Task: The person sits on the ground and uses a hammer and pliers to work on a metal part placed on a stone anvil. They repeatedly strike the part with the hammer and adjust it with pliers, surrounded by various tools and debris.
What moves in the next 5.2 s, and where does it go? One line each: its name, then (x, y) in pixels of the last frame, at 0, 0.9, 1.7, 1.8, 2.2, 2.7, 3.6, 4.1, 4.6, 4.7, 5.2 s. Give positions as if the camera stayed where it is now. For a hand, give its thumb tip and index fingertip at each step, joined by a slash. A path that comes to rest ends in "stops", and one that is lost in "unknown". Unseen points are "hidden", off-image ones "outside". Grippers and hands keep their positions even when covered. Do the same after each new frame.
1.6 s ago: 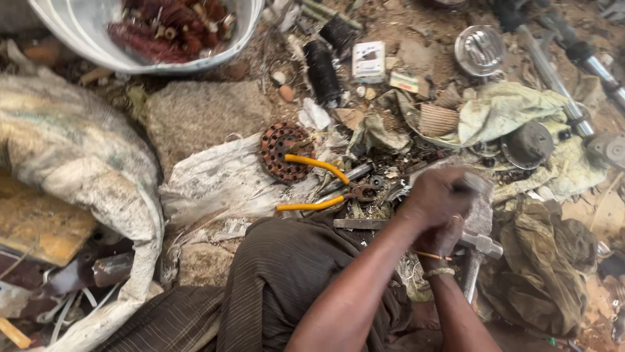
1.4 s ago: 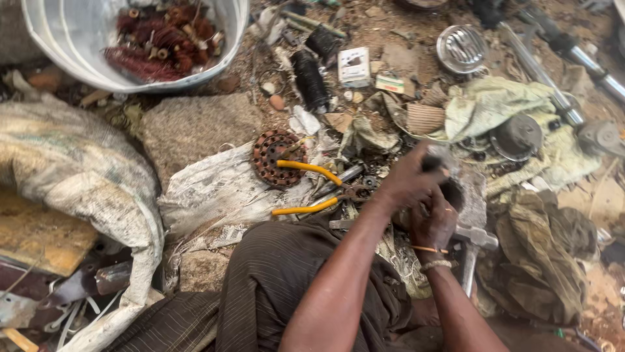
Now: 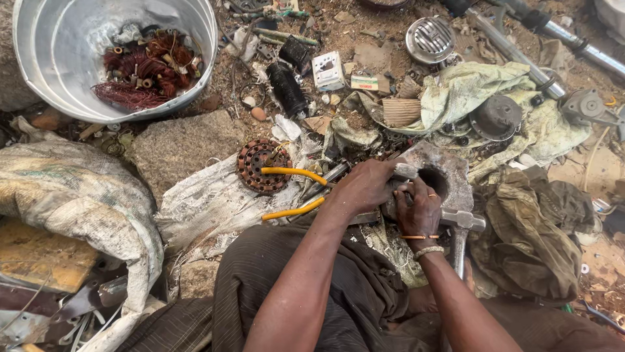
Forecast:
steel ball-peen hammer: (460, 242) (457, 249) (485, 208) (579, 208) (490, 209) (484, 198) (451, 245) (438, 250) (442, 242) (444, 247) (452, 289)
yellow-handled pliers: (311, 191) (311, 191) (311, 191) (311, 191) (311, 191) (311, 191) (311, 191) (311, 191) (311, 191) (319, 188) (326, 152)
small silvery metal part: (405, 172) (405, 182) (416, 174) (419, 175) (412, 172) (408, 171) hidden hidden hidden hidden (477, 257)
left hand: (395, 187)/(407, 164) (404, 193)/(409, 175) (408, 182)/(411, 175) (408, 182)/(413, 176) (406, 181)/(414, 174) (408, 184)/(407, 172) (362, 176)/(356, 175) (351, 172)/(356, 162) (357, 193)/(351, 172) (315, 177)/(305, 161) (312, 155)/(301, 159)
right hand: (398, 190)/(410, 179) (450, 240)/(456, 243) (473, 233)/(501, 200) (514, 239)/(534, 219) (482, 234)/(499, 199) (484, 239)/(505, 197) (455, 250)/(446, 242) (441, 256)/(433, 247) (426, 249)/(419, 233) (435, 256)/(421, 234) (456, 250)/(448, 229)

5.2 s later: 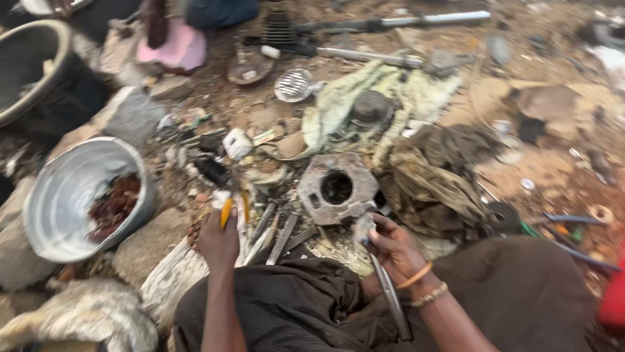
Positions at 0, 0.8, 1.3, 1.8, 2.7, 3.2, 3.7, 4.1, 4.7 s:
steel ball-peen hammer: (381, 269) (381, 269) (381, 269) (375, 235) (335, 185) (332, 183) (333, 178) (344, 163) (351, 175)
yellow-handled pliers: (234, 207) (335, 267) (334, 263) (294, 235) (285, 214) (270, 213) (285, 221) stops
small silvery metal part: (364, 229) (371, 224) (360, 223) (292, 191) (295, 183) (289, 186) (306, 189) stops
left hand: (237, 213)/(233, 220) (350, 275)/(354, 265) (355, 270)/(344, 258) (315, 234)/(300, 223) (308, 225)/(290, 207) (290, 226)/(283, 201) (306, 230)/(295, 208) (302, 230)/(291, 206) (300, 227)/(289, 206)
right hand: (373, 230)/(368, 217) (375, 217)/(391, 219) (366, 219)/(382, 217) (367, 238)/(385, 221) (338, 214)/(352, 185) (337, 213)/(350, 184) (339, 212)/(350, 182) (358, 201)/(368, 171) (362, 217)/(370, 191)

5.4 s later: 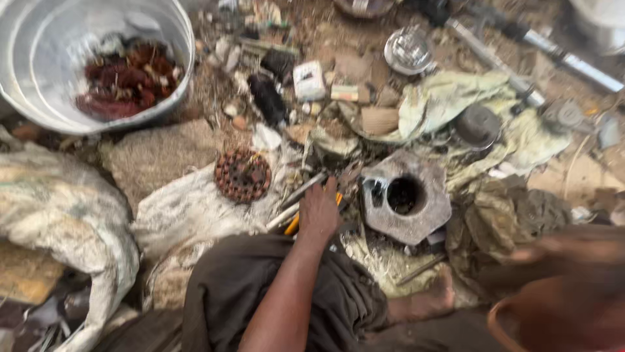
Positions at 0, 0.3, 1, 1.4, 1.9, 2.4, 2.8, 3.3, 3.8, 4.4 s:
steel ball-peen hammer: (414, 212) (404, 216) (448, 205) (437, 240) (419, 254) stops
yellow-handled pliers: (332, 199) (330, 198) (330, 195) (327, 189) (376, 236) (296, 152) (260, 155) (264, 165) (309, 167) (367, 224)
small silvery metal part: (374, 183) (374, 183) (374, 183) (374, 183) (374, 183) hidden hidden hidden (393, 210) (427, 228)
left hand: (330, 209)/(331, 184) (329, 206)/(331, 176) (330, 200)/(327, 172) (337, 198)/(325, 170) (379, 258)/(387, 218) (305, 158)/(289, 137) (271, 151)/(265, 147) (273, 158)/(250, 135) (321, 170)/(318, 148) (370, 244)/(379, 214)
right hand: (555, 266)/(565, 238) (395, 241)/(410, 238) (427, 244)/(426, 248) (424, 276)/(428, 274) (453, 213)/(462, 196) (378, 120)/(378, 120) (325, 132)/(332, 121) (343, 192)/(338, 168) (395, 213)/(400, 198) (425, 241)/(443, 222)

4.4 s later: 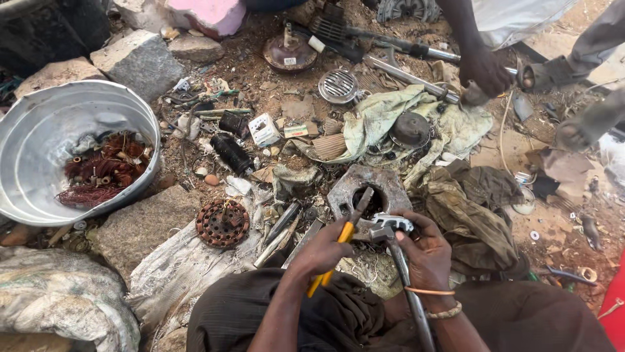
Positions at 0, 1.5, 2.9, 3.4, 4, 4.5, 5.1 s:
steel ball-peen hammer: (398, 259) (398, 259) (402, 249) (382, 242) (417, 240) (448, 249) (448, 249)
yellow-handled pliers: (344, 237) (306, 223) (306, 223) (306, 223) (306, 219) (305, 218) (342, 231)
small silvery metal part: (393, 223) (365, 223) (352, 230) (349, 228) (351, 231) (359, 216) (371, 195)
left hand: (351, 253)/(353, 225) (362, 234)/(360, 220) (354, 238)/(348, 217) (349, 238)/(346, 214) (311, 240)/(290, 217) (315, 229)/(313, 234) (341, 257)/(346, 251)
right hand: (395, 234)/(404, 214) (395, 279)/(396, 284) (401, 288)/(410, 269) (386, 284)/(398, 259) (394, 272)/(407, 260) (355, 234)/(354, 219) (379, 209)/(380, 192)

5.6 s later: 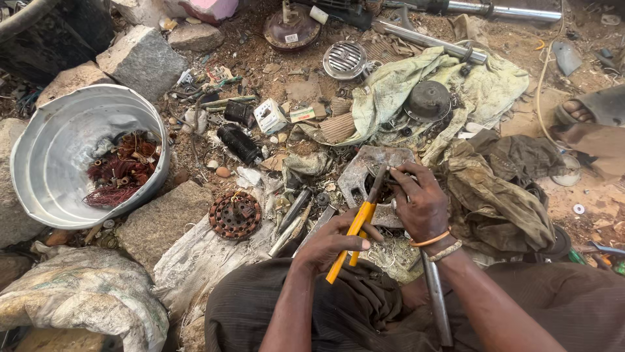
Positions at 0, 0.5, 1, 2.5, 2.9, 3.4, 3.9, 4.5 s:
steel ball-peen hammer: (431, 269) (431, 269) (419, 227) (410, 235) (455, 206) (403, 224) stops
yellow-handled pliers: (361, 219) (362, 217) (326, 217) (345, 226) (339, 221) (356, 234) (367, 231) (334, 235)
small silvery metal part: (393, 176) (396, 168) (354, 183) (373, 195) (368, 189) (411, 207) hidden hidden
left hand: (367, 251)/(379, 238) (362, 251)/(380, 231) (338, 235)/(314, 202) (344, 243)/(342, 211) (339, 239)/(341, 210) (349, 258)/(365, 219) (364, 247)/(368, 240) (346, 241)/(345, 237)
right hand: (394, 187)/(393, 171) (402, 183)/(401, 168) (401, 221)/(424, 194) (424, 270)/(440, 235) (464, 257)/(471, 235) (437, 219)/(431, 200) (424, 182)/(415, 184) (171, 75)/(181, 63)

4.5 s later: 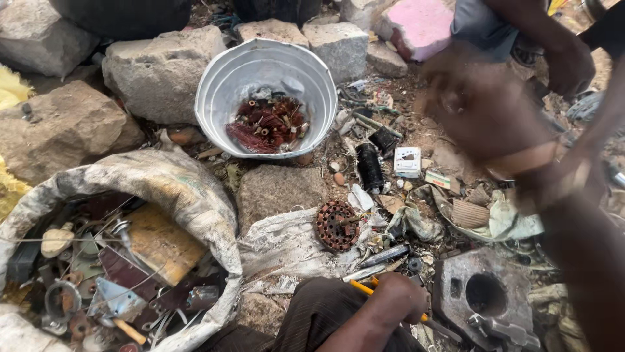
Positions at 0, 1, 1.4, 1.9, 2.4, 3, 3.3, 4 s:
yellow-handled pliers: (405, 308) (380, 285) (412, 284) (440, 304) (443, 315) (442, 306) (437, 299) (436, 294)
small silvery metal part: hidden (473, 319) (486, 351) (514, 342) (507, 319) (501, 316) (488, 308) (480, 293)
left hand: (411, 321)/(407, 315) (383, 294)/(381, 285) (417, 302)/(402, 292) (441, 322)/(447, 310) (448, 337)/(450, 325) (444, 325)/(434, 314) (438, 312)/(423, 302) (436, 305)/(423, 298)
right hand: (431, 107)/(439, 101) (462, 328)/(470, 314) outside/(489, 333) outside/(520, 336) (521, 331)/(516, 327) (505, 320)/(502, 323) (491, 310)/(488, 312) (480, 297)/(481, 293)

